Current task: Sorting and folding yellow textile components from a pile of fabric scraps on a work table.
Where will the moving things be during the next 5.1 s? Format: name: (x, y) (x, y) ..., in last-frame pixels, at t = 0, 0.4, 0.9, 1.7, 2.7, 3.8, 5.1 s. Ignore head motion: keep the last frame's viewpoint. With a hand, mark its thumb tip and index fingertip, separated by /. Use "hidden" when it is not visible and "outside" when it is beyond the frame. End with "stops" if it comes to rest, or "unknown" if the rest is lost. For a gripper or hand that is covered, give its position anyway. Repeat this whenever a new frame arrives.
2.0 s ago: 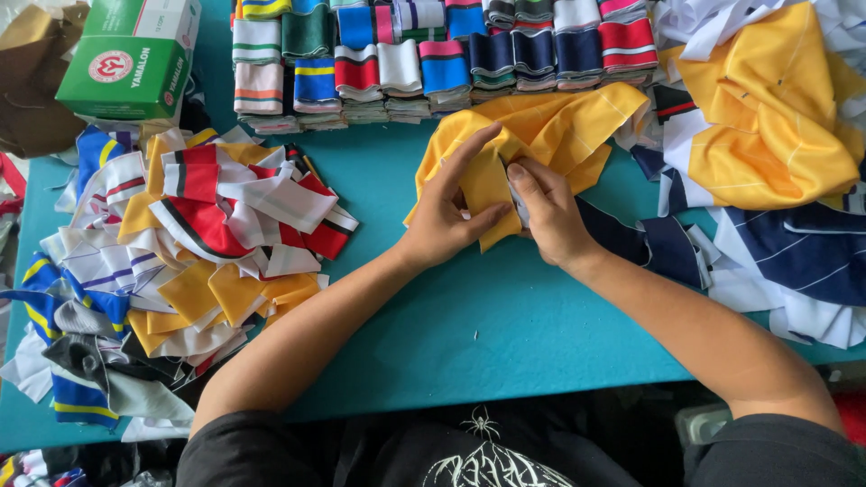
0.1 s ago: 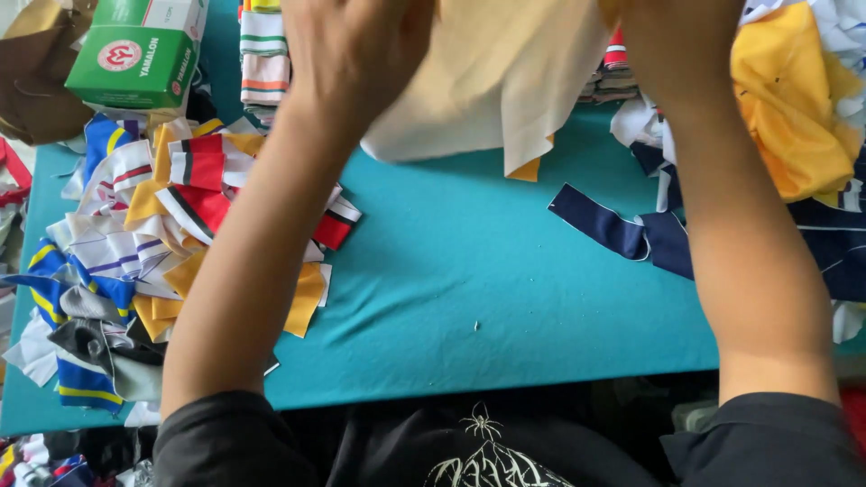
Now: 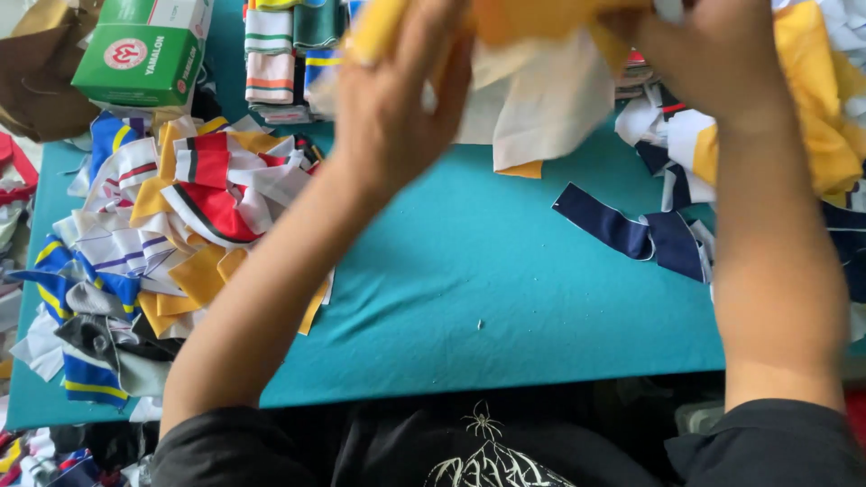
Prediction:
yellow fabric panel with white backing: (521, 61) (521, 161) (502, 129) stops
thread snips with white-wrapped handle: (668, 11) (661, 109) (551, 136) (507, 183) (519, 177) stops
left hand: (460, 49)/(460, 7) (497, 190)/(507, 182) (479, 143)/(486, 111) (461, 136)/(460, 89) (503, 165)/(476, 91) (509, 174)/(484, 93) (504, 166)/(489, 98)
right hand: (617, 46)/outside (632, 132)/(625, 115) (527, 150)/(538, 120) (508, 157)/(489, 187) (517, 150)/(510, 181) (514, 150)/(525, 188) (524, 144)/(513, 185)

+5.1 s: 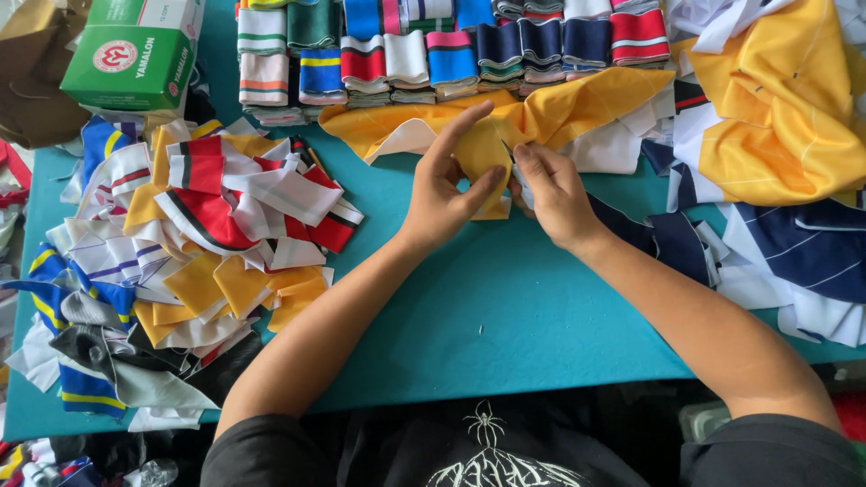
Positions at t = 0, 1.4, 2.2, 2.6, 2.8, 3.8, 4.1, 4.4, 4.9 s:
left hand: (502, 168)/(485, 98) (490, 154)/(479, 97) (496, 161)/(475, 90) (509, 178)/(493, 101) (509, 180)/(493, 103) (515, 189)/(500, 102) (517, 195)/(502, 105) stops
right hand: (522, 144)/(511, 185) (520, 145)/(517, 184) (518, 145)/(515, 192) (521, 146)/(523, 190) (521, 148)/(521, 192) (519, 145)/(528, 191) (520, 142)/(531, 190) (521, 144)/(526, 189) (516, 139)/(524, 186)

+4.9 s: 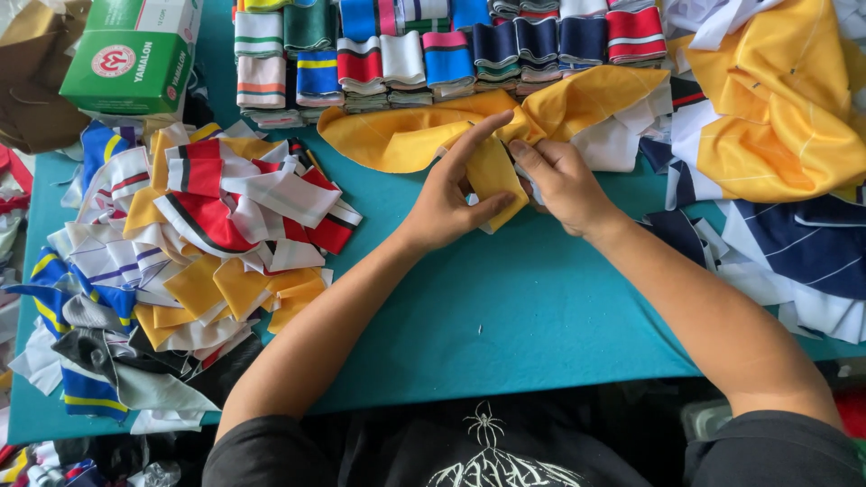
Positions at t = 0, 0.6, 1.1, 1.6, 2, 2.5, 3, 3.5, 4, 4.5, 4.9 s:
yellow fabric panel with white backing: (503, 135) (495, 136) (453, 150) (443, 159) (537, 55) (515, 148) (481, 128) (508, 124) (503, 124) stops
thread snips with white-wrapped handle: (528, 183) (547, 130) (559, 135) (556, 136) (794, 4) (579, 141) (580, 114) (508, 166) (505, 172) (514, 163) (506, 159)
left hand: (514, 198)/(502, 108) (438, 108)/(459, 95) (354, 87)/(380, 68) (351, 136)/(373, 107) (372, 119)/(363, 68) (447, 145)/(456, 132) (436, 134)/(443, 110) (449, 156)/(460, 122) (453, 157)/(468, 129) (458, 159)/(461, 116) (455, 151)/(439, 93)
right hand: (513, 138)/(521, 185) (525, 142)/(530, 99) (536, 155)/(546, 150) (542, 140)/(540, 120) outside (570, 160)/(559, 120) (560, 144)/(565, 107) (500, 174)/(496, 145) (505, 175)/(494, 154) (503, 158)/(501, 145) (498, 160)/(488, 162)

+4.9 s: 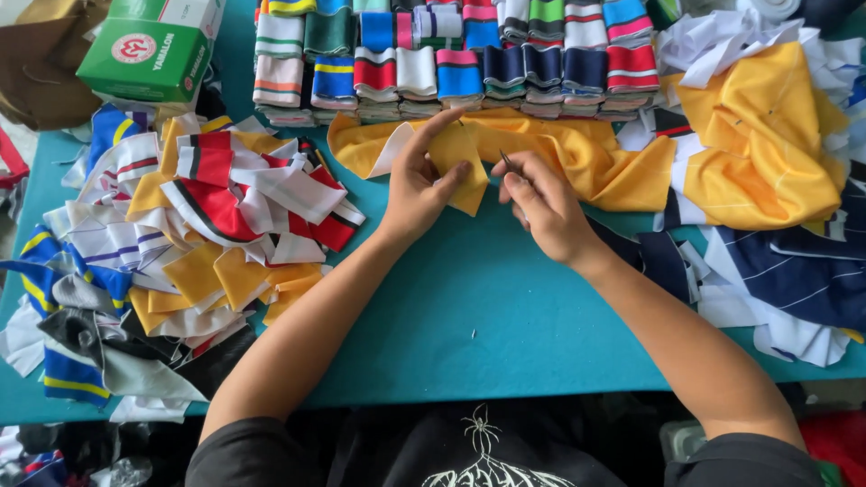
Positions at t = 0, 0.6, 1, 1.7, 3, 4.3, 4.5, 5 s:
thread snips with white-wrapped handle: (516, 176) (509, 195) (511, 196) (511, 195) (510, 188) (512, 197) stops
left hand: (468, 164)/(458, 108) (487, 179)/(475, 115) (490, 183)/(479, 118) (496, 189)/(483, 121) (478, 171)/(474, 125) (497, 194)/(491, 132) (497, 193)/(491, 132) (501, 201)/(496, 134)
right hand: (509, 175)/(498, 177) (507, 165)/(504, 204) (507, 163)/(508, 200) (508, 162)/(506, 193) (507, 168)/(505, 197) (507, 165)/(516, 202) stops

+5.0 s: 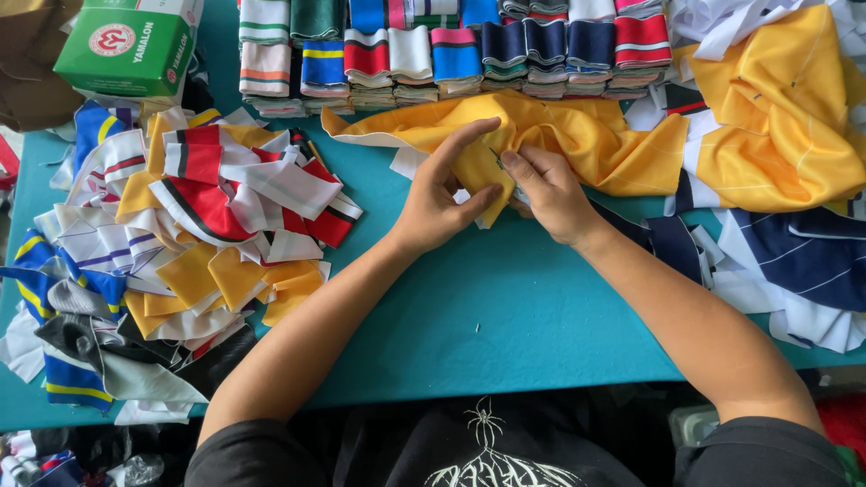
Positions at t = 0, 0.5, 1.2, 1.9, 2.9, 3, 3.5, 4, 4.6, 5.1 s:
yellow fabric panel with white backing: (517, 133) (516, 132) (518, 132) (566, 111) (581, 141) (552, 150) (560, 130) (544, 127) (566, 136) (567, 136)
thread snips with white-wrapped handle: (513, 183) (513, 182) (515, 181) (725, 73) (700, 34) (587, 80) (521, 173) (571, 115) (506, 184) (505, 168)
left hand: (500, 187)/(492, 117) (500, 190)/(492, 115) (506, 200)/(501, 121) (430, 105)/(430, 58) (459, 141)/(463, 80) (464, 147)/(462, 87) (449, 131)/(460, 93) (443, 129)/(442, 86) (460, 138)/(435, 74) (489, 157)/(458, 76)
right hand: (507, 148)/(518, 187) (506, 148)/(520, 188) (504, 149)/(521, 187) (704, 80)/(687, 62) (620, 47)/(626, 28) (561, 98)/(557, 85) (501, 183)/(518, 196) (554, 127)/(563, 109) (499, 150)/(503, 196) (508, 137)/(494, 182)

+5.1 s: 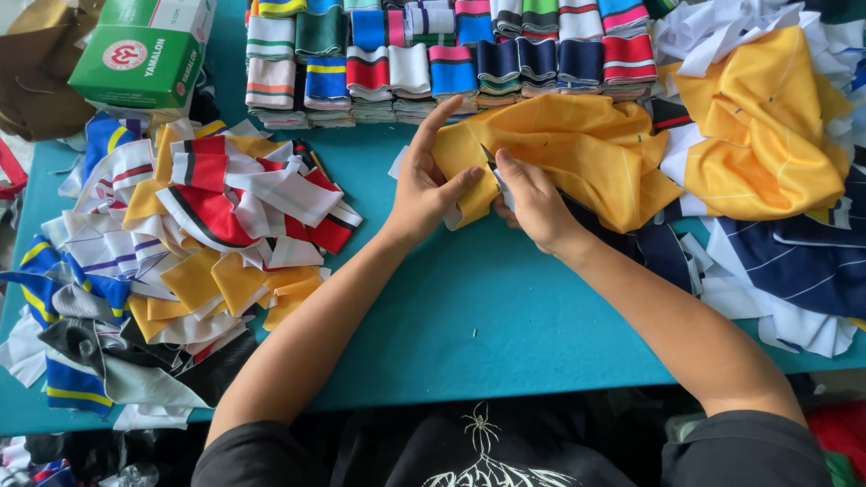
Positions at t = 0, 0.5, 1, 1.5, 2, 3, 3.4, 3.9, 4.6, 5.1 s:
left hand: (483, 169)/(453, 92) (483, 169)/(452, 93) (491, 178)/(462, 98) (493, 179)/(459, 93) (497, 188)/(462, 96) (485, 169)/(473, 112) (490, 174)/(462, 101) (498, 181)/(464, 98) (501, 187)/(469, 99) (504, 192)/(473, 100)
right hand: (501, 150)/(489, 193) (500, 149)/(501, 193) (503, 151)/(502, 192) (506, 150)/(508, 193) (503, 148)/(517, 195) (506, 149)/(497, 195) (504, 150)/(499, 195) (505, 147)/(511, 194) stops

